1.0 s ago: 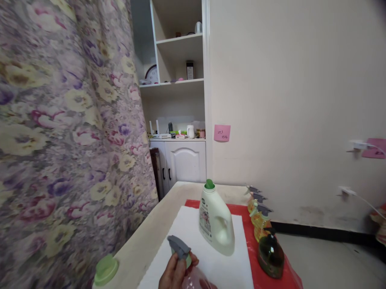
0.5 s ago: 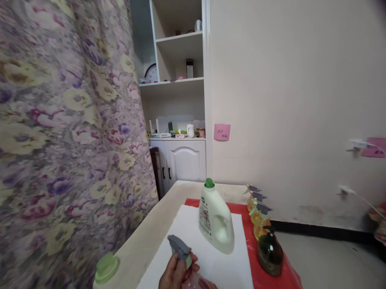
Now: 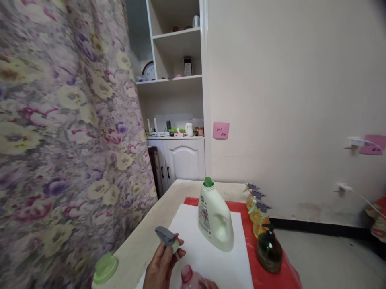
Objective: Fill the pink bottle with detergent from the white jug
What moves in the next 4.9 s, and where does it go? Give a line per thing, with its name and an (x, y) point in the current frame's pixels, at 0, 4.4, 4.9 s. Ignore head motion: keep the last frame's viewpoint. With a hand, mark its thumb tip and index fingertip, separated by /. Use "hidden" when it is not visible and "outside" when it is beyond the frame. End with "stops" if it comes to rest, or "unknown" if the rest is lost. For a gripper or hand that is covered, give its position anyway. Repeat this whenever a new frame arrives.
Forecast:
white detergent jug: (215, 217) (220, 236) (215, 245)
pink translucent bottle: (192, 281) (185, 255) (183, 251)
grey and green spray head: (168, 238) (164, 230) (164, 230)
left hand: (173, 245)/(176, 238) (187, 250)/(192, 239) (188, 247)/(194, 244)
right hand: (251, 251)/(244, 247) (229, 234)/(240, 254) unknown

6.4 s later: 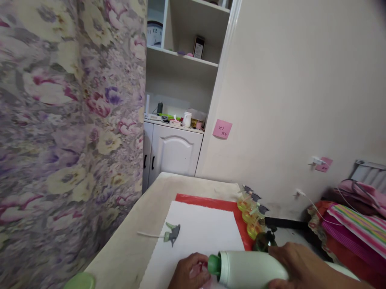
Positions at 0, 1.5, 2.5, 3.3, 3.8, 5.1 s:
white detergent jug: (265, 271) (268, 274) (270, 274) (273, 275) stops
pink translucent bottle: (201, 279) (201, 284) (200, 285) (200, 285) (201, 287) (202, 288)
right hand: (275, 286)/(271, 270) (276, 288)/(273, 272) outside/(273, 276) (278, 288)/(274, 274) outside/(274, 276) (275, 288)/(278, 277)

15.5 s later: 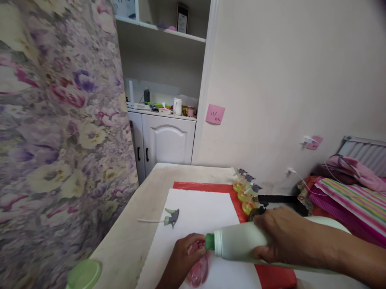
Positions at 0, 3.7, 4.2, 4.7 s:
white detergent jug: (264, 242) (205, 192) stops
pink translucent bottle: (197, 266) hidden hidden (206, 252)
grey and green spray head: (172, 218) (172, 218) (173, 217) (181, 208)
left hand: (207, 250)/(209, 243) (166, 221)/(167, 217) (166, 223)/(172, 218) (181, 219)/(179, 209)

